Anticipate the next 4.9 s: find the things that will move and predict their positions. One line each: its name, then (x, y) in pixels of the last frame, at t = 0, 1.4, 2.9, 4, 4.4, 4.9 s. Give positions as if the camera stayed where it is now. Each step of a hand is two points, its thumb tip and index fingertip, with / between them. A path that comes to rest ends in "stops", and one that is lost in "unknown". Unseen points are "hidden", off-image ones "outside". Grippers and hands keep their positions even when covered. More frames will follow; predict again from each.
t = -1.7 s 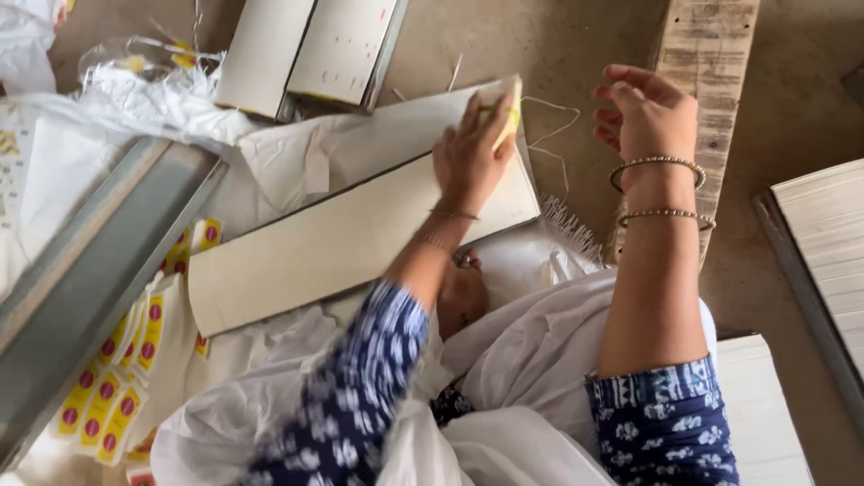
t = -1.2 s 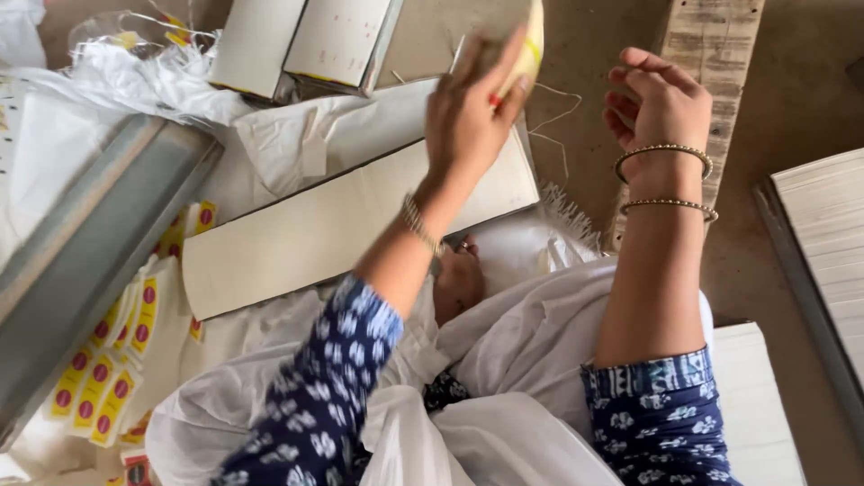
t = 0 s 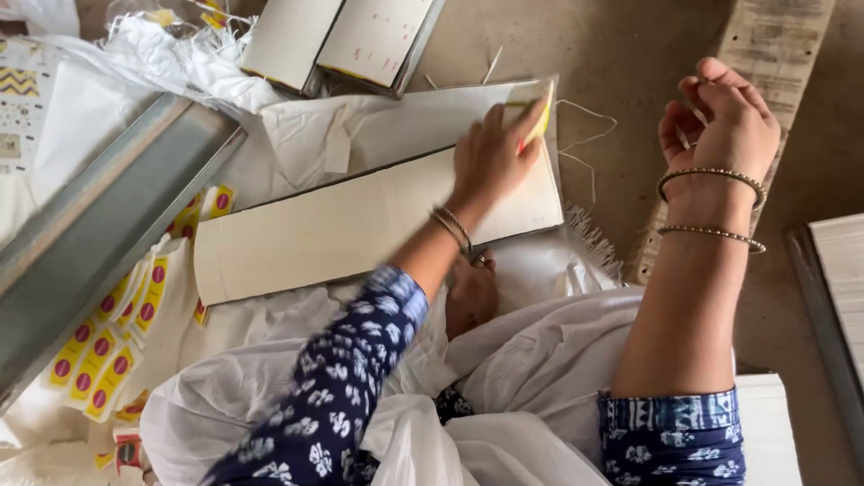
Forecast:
rubber-banded bundle of paper cup blanks: (531, 119) (594, 156) (594, 156) (627, 156) (602, 108) (592, 97)
long tray filled with paper blanks: (375, 224) (384, 231) (391, 223) (397, 221) (383, 228) (383, 228)
left hand: (528, 102)/(533, 48) (227, 266)/(221, 279) (232, 270)/(223, 275) (217, 271)/(196, 271) (357, 254)/(350, 235) (342, 312)/(344, 306)
right hand: (712, 89)/(710, 69) (535, 172)/(561, 165) (550, 156)/(562, 157) (622, 133)/(654, 118) (583, 129)/(640, 76) (559, 128)/(620, 81)

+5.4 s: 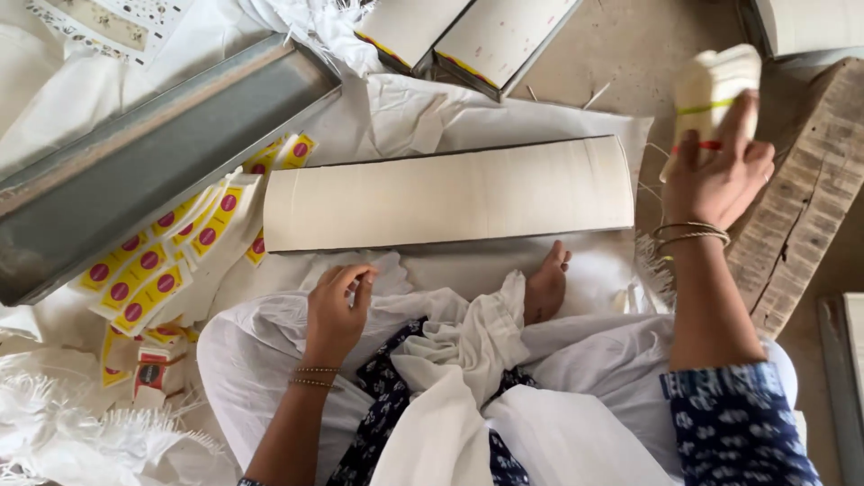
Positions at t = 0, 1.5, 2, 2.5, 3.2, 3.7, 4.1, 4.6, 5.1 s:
rubber-banded bundle of paper cup blanks: (710, 111) (684, 157) (684, 204) stops
long tray filled with paper blanks: (448, 194) (448, 194) (460, 203) (445, 163) (477, 43) outside outside outside outside
left hand: (374, 271)/(374, 266) (353, 260)/(360, 257) (289, 201)/(273, 211) (279, 209)/(271, 221) (373, 134)/(364, 151) (482, 59)/(448, 63) (486, 61)/(430, 45) outside/(406, 5) (430, 0)/(423, 7)
right hand: (674, 144)/(720, 121) (659, 174)/(705, 149) (621, 196)/(643, 202) (609, 110)/(633, 103) outside (535, 147)/(566, 117) (532, 143)/(561, 116) (526, 141)/(555, 113) (477, 26)/(507, 39)

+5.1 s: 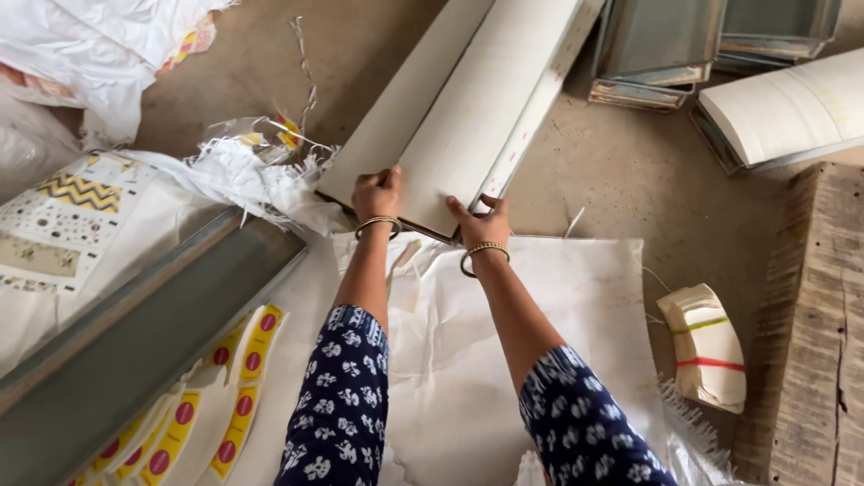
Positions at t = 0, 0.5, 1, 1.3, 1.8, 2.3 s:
left hand: (397, 168)/(391, 172) (401, 172)/(396, 178) (414, 150)/(405, 153) (382, 289)/(360, 265) outside/(773, 479) outside
right hand: (450, 200)/(483, 199) (451, 212)/(469, 226) (464, 192)/(465, 210) (566, 300)/(577, 283) outside outside

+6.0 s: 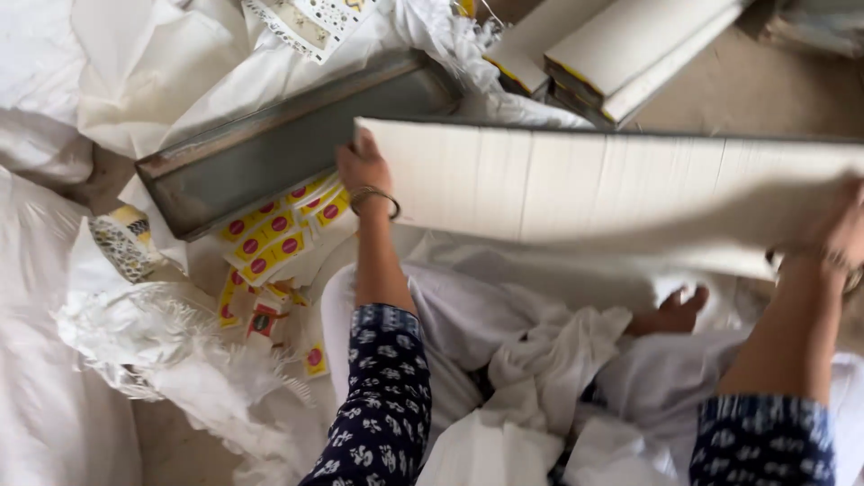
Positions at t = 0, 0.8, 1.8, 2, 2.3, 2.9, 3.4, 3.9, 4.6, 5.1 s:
long tray filled with paper blanks: (621, 196) (605, 203) (605, 223) (598, 222) (603, 220) (616, 215) (597, 216) stops
left hand: (365, 130)/(354, 146) (422, 155)/(389, 148) (418, 143)/(425, 144) (412, 146)/(420, 145) (468, 153)/(457, 134) (564, 181)/(550, 156) (697, 229)/(695, 188) (761, 204)/(775, 206) (785, 249)/(775, 209) (674, 232)/(669, 157)

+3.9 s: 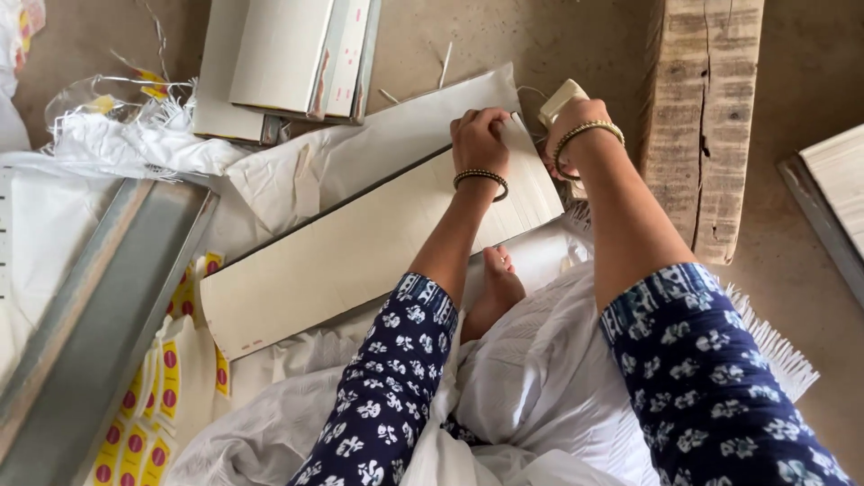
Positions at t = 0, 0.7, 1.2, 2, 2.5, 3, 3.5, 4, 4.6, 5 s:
left hand: (494, 125)/(507, 117) (535, 161)/(502, 128) (400, 268)/(338, 205) (340, 426)/(370, 405) outside outside outside outside outside outside
right hand: (553, 164)/(563, 157) (535, 168)/(545, 156) (509, 152)/(513, 152) (578, 461)/(567, 443) (669, 372)/(648, 348) (510, 334)/(491, 314) outside outside/(166, 485) (138, 451)/(151, 439) (166, 407)/(167, 370)

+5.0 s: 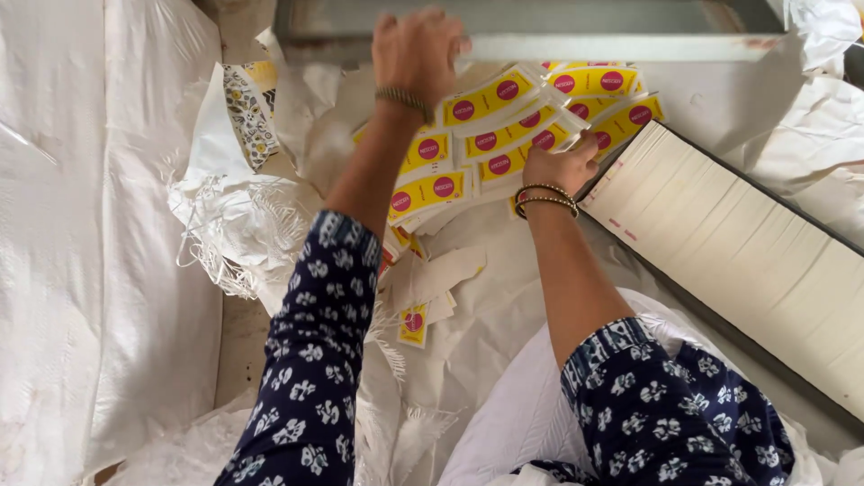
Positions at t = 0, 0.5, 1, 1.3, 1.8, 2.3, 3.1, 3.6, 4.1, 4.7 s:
empty grey metal tray: (533, 24) (531, 27) (532, 35) (534, 41) (521, 63) stops
yellow cup blank with pink circles: (521, 153) (521, 153) (521, 153) (521, 153) (528, 127) (470, 139) (666, 360) (497, 279) (461, 276) outside
pair of yellow cup blanks with pink circles: (416, 153) (416, 153) (416, 153) (416, 153) (416, 153) (416, 153) (416, 153) (417, 164) (402, 201) outside
left hand: (456, 43)/(455, 50) (461, 85)/(464, 78) (516, 139)/(496, 93) (512, 144)/(496, 105) (509, 151)/(501, 105) (439, 142)/(424, 110) (434, 192)/(420, 145) (417, 187)/(407, 124) (399, 211)/(383, 174) outside
right hand: (537, 149)/(585, 134) (537, 156)/(563, 101) (564, 153)/(576, 81) (560, 150)/(576, 77) (498, 129)/(502, 127) (487, 129)/(492, 128) (676, 294)/(649, 268) (474, 246)/(479, 235) (447, 239)/(450, 230) outside

